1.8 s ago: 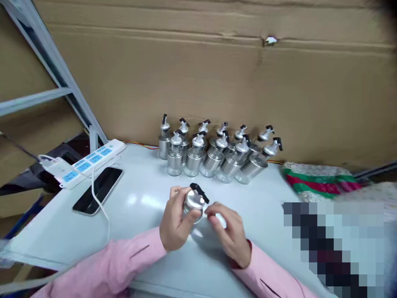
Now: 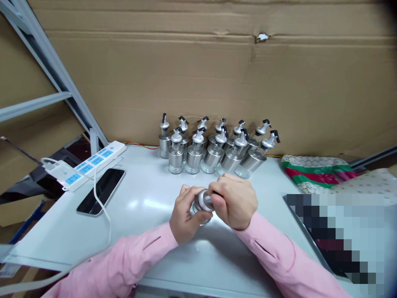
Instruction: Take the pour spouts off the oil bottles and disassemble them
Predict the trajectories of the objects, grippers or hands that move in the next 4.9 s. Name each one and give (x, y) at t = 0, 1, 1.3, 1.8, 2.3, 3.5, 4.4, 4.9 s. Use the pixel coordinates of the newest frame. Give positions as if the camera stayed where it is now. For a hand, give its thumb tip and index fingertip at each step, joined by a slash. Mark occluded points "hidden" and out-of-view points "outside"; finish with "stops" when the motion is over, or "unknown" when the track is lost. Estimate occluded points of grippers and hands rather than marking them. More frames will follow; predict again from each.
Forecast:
glass oil bottle with steel sleeve: (198, 208) (157, 158) (158, 156) stops
silver pour spout: (207, 200) (252, 167) (205, 187) (194, 196) (195, 206) (191, 201) (194, 205) (191, 200)
black spout lever: hidden hidden hidden (200, 186) (200, 196) (211, 187) stops
small black spout cap: hidden hidden hidden hidden hidden (196, 192) (209, 197) (215, 199)
black rubber stopper: hidden (245, 176) (198, 192) (187, 199) (191, 211) (185, 203) (188, 210) (186, 205)
left hand: (210, 214)/(209, 198) (164, 164)/(147, 151) (163, 165)/(148, 152) (198, 206)/(197, 194) (200, 215)/(198, 213) (191, 203)/(192, 208) (196, 215)/(197, 209) (195, 207)/(193, 203)
right hand: (210, 191)/(205, 197) (263, 138)/(251, 161) (210, 168)/(205, 180) (199, 191)/(196, 186) (199, 202)/(196, 197) (210, 190)/(205, 189) (209, 193)/(212, 204) (213, 203)/(218, 202)

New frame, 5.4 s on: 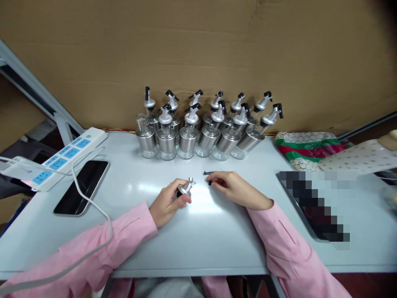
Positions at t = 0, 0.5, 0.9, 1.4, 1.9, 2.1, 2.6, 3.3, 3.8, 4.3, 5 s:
silver pour spout: (186, 187) (186, 187) (186, 185) (191, 186) (193, 189) (192, 190) (192, 189) (222, 173) (200, 177) (178, 193) (171, 192)
black rubber stopper: (180, 193) (180, 193) (180, 191) (183, 186) (186, 187) (184, 189) (184, 190) (173, 175) (169, 170) stops
left hand: (189, 194)/(189, 190) (190, 195)/(189, 191) (191, 193)/(181, 184) (189, 189)/(192, 177) (188, 189)/(188, 193) (187, 193)/(187, 189) (185, 192)/(184, 187) (174, 175)/(161, 182) (169, 171)/(166, 166) (173, 197)/(183, 192) (168, 195)/(173, 200)
right hand: (213, 183)/(206, 183) (214, 186)/(210, 187) (216, 188)/(208, 187) (197, 191)/(192, 185) (199, 191)/(202, 193) (198, 190)/(203, 197) (197, 186)/(207, 203) (231, 179)/(222, 165) (206, 183)/(203, 182) (192, 202)/(180, 196) (176, 136)/(170, 117)

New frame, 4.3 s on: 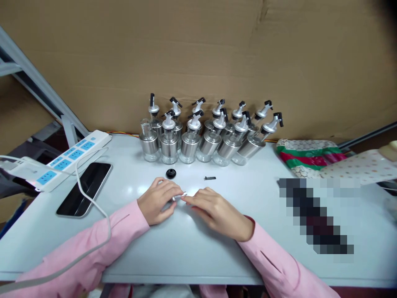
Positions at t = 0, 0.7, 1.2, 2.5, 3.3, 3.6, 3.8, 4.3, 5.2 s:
silver pour spout: (179, 197) (172, 196) (167, 195) stops
glass oil bottle with steel sleeve: (169, 147) (169, 147) (172, 145) (194, 228) (192, 216) (189, 215) (188, 187) (166, 147) (169, 148)
silver pour spout: (168, 123) (168, 123) (188, 107) (201, 196) (218, 200) hidden hidden hidden (191, 199)
black spout lever: (170, 114) (170, 114) (194, 93) (197, 181) (218, 193) (205, 203) (229, 177) (171, 137) (202, 198)
left hand: (174, 201)/(184, 196) (169, 199)/(174, 204) (158, 191)/(156, 190) (208, 252)/(207, 219) (209, 247)/(205, 203) (206, 243)/(200, 203) (200, 238)/(188, 189) (199, 225)/(195, 203) (193, 207)/(194, 209)
right hand: (193, 206)/(181, 200) (179, 141)/(174, 122) (182, 113)/(179, 111) (210, 204)/(192, 191) (205, 200)/(198, 188) (185, 196)/(182, 192) (198, 161)/(197, 158) (165, 134)/(167, 131) (192, 207)/(191, 204)

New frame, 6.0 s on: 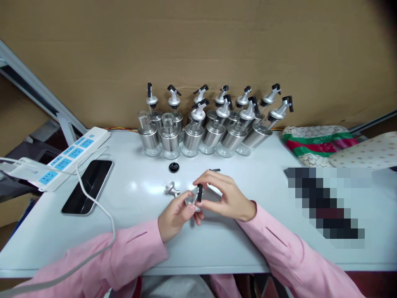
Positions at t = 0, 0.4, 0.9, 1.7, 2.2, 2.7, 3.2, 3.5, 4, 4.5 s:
silver pour spout: (194, 199) (194, 208) (196, 207) (197, 208) (197, 208) (197, 208) (197, 208) (195, 204) (194, 206) (197, 207)
black spout lever: (200, 193) (201, 200) (228, 156) (222, 162) (218, 172) (217, 175) (214, 173) (213, 165) stops
left hand: (197, 204)/(198, 209) (202, 216)/(199, 220) (206, 219)/(199, 215) (206, 219)/(199, 215) (206, 218)/(200, 216) (206, 218)/(200, 216) (205, 216)/(200, 214) (198, 209)/(201, 213) (191, 200)/(199, 227) (199, 206)/(202, 220)
right hand: (195, 203)/(194, 189) (194, 207)/(200, 198) (225, 155)/(226, 160) (219, 163)/(225, 172) (220, 169)/(218, 170) (221, 170)/(220, 173) (219, 171)/(216, 170) (217, 166)/(217, 166) (205, 193)/(199, 193) (206, 183)/(216, 200)

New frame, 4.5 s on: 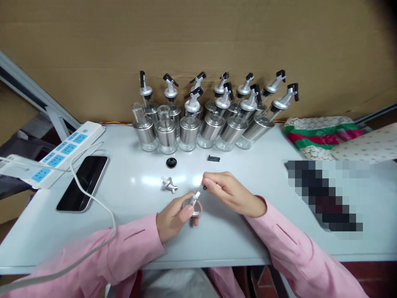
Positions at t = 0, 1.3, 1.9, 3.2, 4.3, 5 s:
silver pour spout: (194, 203) (193, 203) (201, 206) (210, 225) (184, 178) (162, 193)
small black spout cap: (205, 187) (217, 176) (217, 175) (221, 176) stops
black rubber stopper: hidden (191, 217) hidden (198, 217) (163, 158) (163, 157)
left hand: (196, 202)/(199, 215) (196, 201)/(199, 219) (203, 211)/(199, 214) (208, 210)/(190, 220) (156, 159)/(165, 155) (172, 194)/(174, 187)
right hand: (203, 179)/(214, 196) (219, 181)/(214, 177) (217, 178)/(213, 177) (215, 229)/(215, 211) (185, 179)/(186, 181) (197, 127)/(199, 110)

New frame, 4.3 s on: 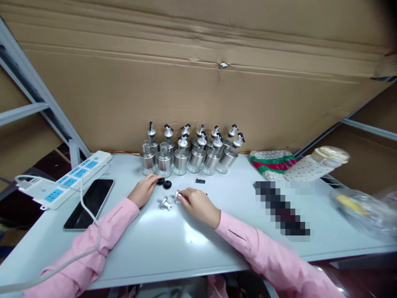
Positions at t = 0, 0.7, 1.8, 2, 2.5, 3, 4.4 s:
silver pour spout: (178, 196) (161, 209) hidden hidden hidden hidden (163, 204)
glass oil bottle with steel sleeve: (181, 161) (181, 161) (185, 184) (190, 187) (185, 165) (183, 163) (182, 159)
silver pour spout: (182, 142) (182, 142) (192, 153) (204, 153) (237, 153) (198, 172) (206, 171)
left hand: (156, 180)/(163, 178) (168, 210)/(170, 205) (191, 199)/(179, 166) (197, 204)/(190, 180) (191, 179)/(182, 166) (180, 172)/(180, 158) (190, 222)/(199, 218)
right hand: (179, 197)/(180, 200) (187, 157)/(188, 147) (197, 158)/(189, 155) (209, 155)/(196, 157) (242, 160)/(235, 157) (198, 172)/(195, 173) (206, 171)/(205, 176)

